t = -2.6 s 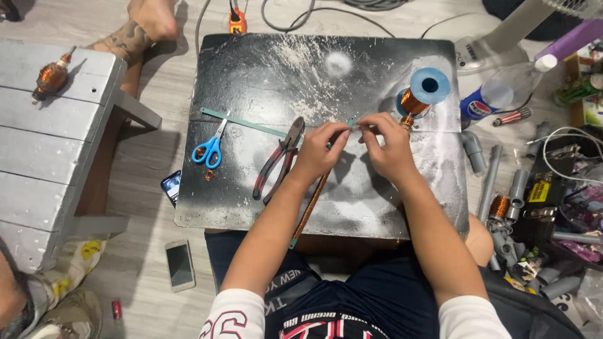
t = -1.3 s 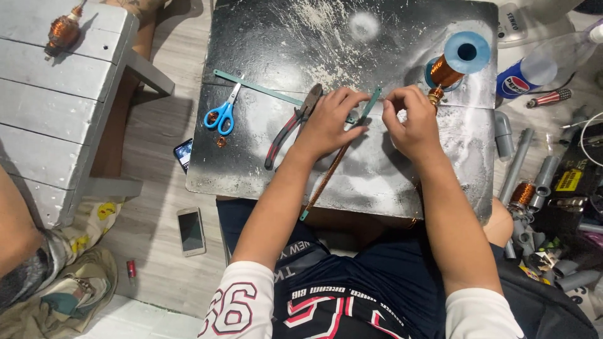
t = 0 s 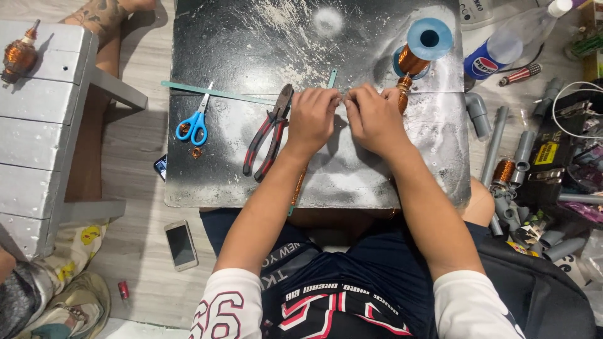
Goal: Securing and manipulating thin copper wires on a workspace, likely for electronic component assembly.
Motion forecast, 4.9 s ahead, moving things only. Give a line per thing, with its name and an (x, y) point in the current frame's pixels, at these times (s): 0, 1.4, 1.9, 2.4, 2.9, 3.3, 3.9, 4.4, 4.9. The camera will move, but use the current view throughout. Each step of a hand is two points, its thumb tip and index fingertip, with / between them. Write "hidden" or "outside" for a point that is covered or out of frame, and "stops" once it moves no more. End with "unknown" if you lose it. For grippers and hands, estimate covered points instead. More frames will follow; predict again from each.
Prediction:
right hand: (346, 102)/(349, 102) (350, 101)/(351, 99) (345, 102)/(349, 99) (345, 97)/(348, 96) (343, 102)/(346, 99) (344, 103)/(346, 98) (343, 101)/(344, 101) (341, 101)/(344, 98) (351, 90)/(355, 91)

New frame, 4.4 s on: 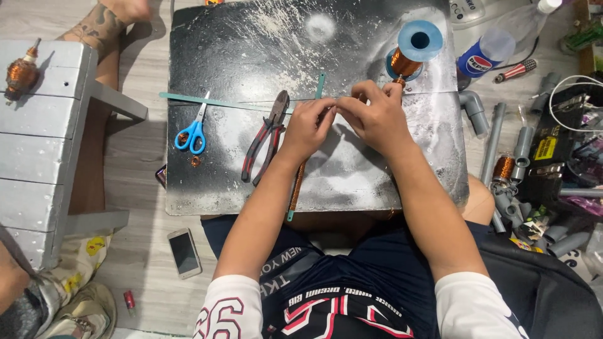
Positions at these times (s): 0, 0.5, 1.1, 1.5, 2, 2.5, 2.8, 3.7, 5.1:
right hand: (337, 106)/(340, 103) (346, 95)/(350, 96) (340, 103)/(345, 103) (341, 104)/(343, 106) (341, 106)/(344, 107) (341, 100)/(344, 99) (340, 105)/(344, 104) (342, 103)/(344, 104) (342, 109)/(349, 110)

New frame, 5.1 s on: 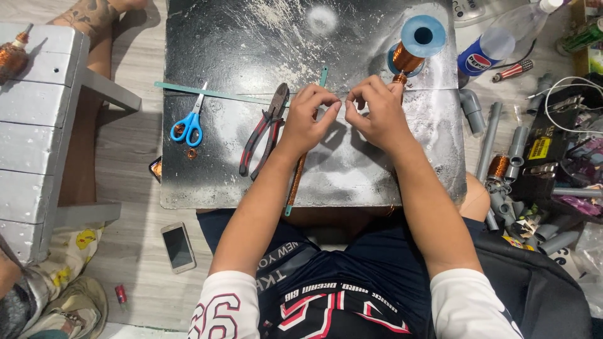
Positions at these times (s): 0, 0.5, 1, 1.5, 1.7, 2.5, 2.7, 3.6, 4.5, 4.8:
left hand: (339, 104)/(339, 103) (338, 105)/(337, 106) (339, 105)/(337, 106) (340, 108)/(337, 110) (336, 106)/(332, 110) (335, 105)/(332, 108) (334, 104)/(331, 108) (328, 94)/(333, 99) (336, 101)/(338, 102) (333, 104)/(332, 108)
right hand: (343, 102)/(350, 103) (343, 104)/(349, 105) (343, 105)/(349, 104) (344, 104)/(349, 104) (352, 96)/(356, 95) (346, 106)/(348, 105) (347, 107)/(348, 106) (357, 85)/(364, 93) (342, 97)/(345, 99) (340, 98)/(344, 99)

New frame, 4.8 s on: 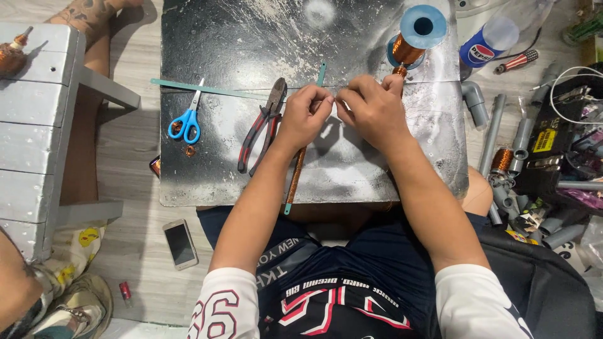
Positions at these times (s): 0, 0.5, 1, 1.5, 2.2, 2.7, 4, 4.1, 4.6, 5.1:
left hand: (331, 100)/(331, 104) (333, 99)/(331, 103) (330, 93)/(334, 95) (334, 93)/(328, 91) (334, 95)/(334, 93) (332, 98)/(335, 95) stops

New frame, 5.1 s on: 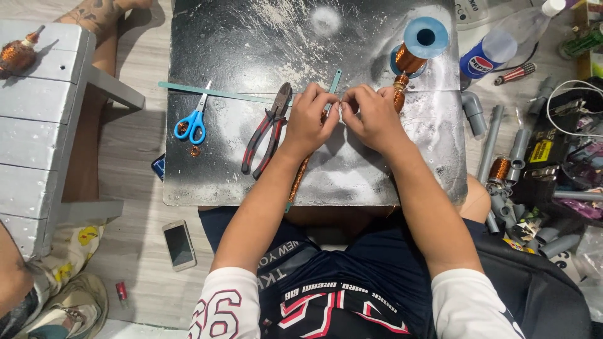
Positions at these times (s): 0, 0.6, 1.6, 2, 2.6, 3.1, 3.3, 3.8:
left hand: (338, 103)/(337, 103) (332, 95)/(332, 91) (339, 101)/(341, 98) (336, 98)/(340, 96) stops
right hand: (342, 106)/(345, 101) (345, 101)/(343, 97) (345, 99)/(344, 94) (345, 100)/(343, 96) (345, 102)/(341, 97) (344, 105)/(340, 102) (348, 92)/(347, 91) (343, 101)/(342, 97)

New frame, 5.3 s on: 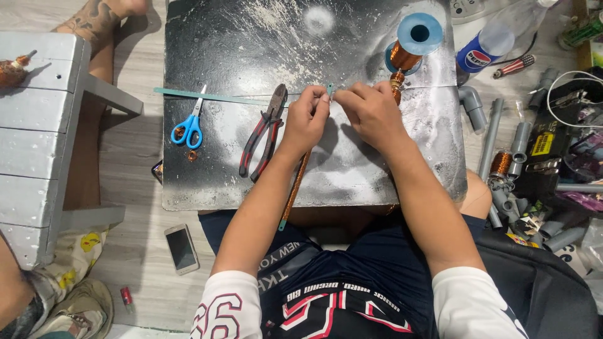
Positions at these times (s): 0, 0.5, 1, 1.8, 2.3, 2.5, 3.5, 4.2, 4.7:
left hand: (325, 97)/(330, 100) (322, 96)/(325, 99) (321, 95)/(324, 97) (324, 92)/(328, 93) (332, 100)/(334, 98) (332, 100)/(334, 97) (335, 102)/(338, 97) stops
right hand: (342, 99)/(334, 96) (349, 100)/(345, 94) (453, 299)/(451, 318) (343, 97)/(347, 90) (339, 92)/(340, 90) (340, 93)/(341, 92) (340, 98)/(342, 98) stops

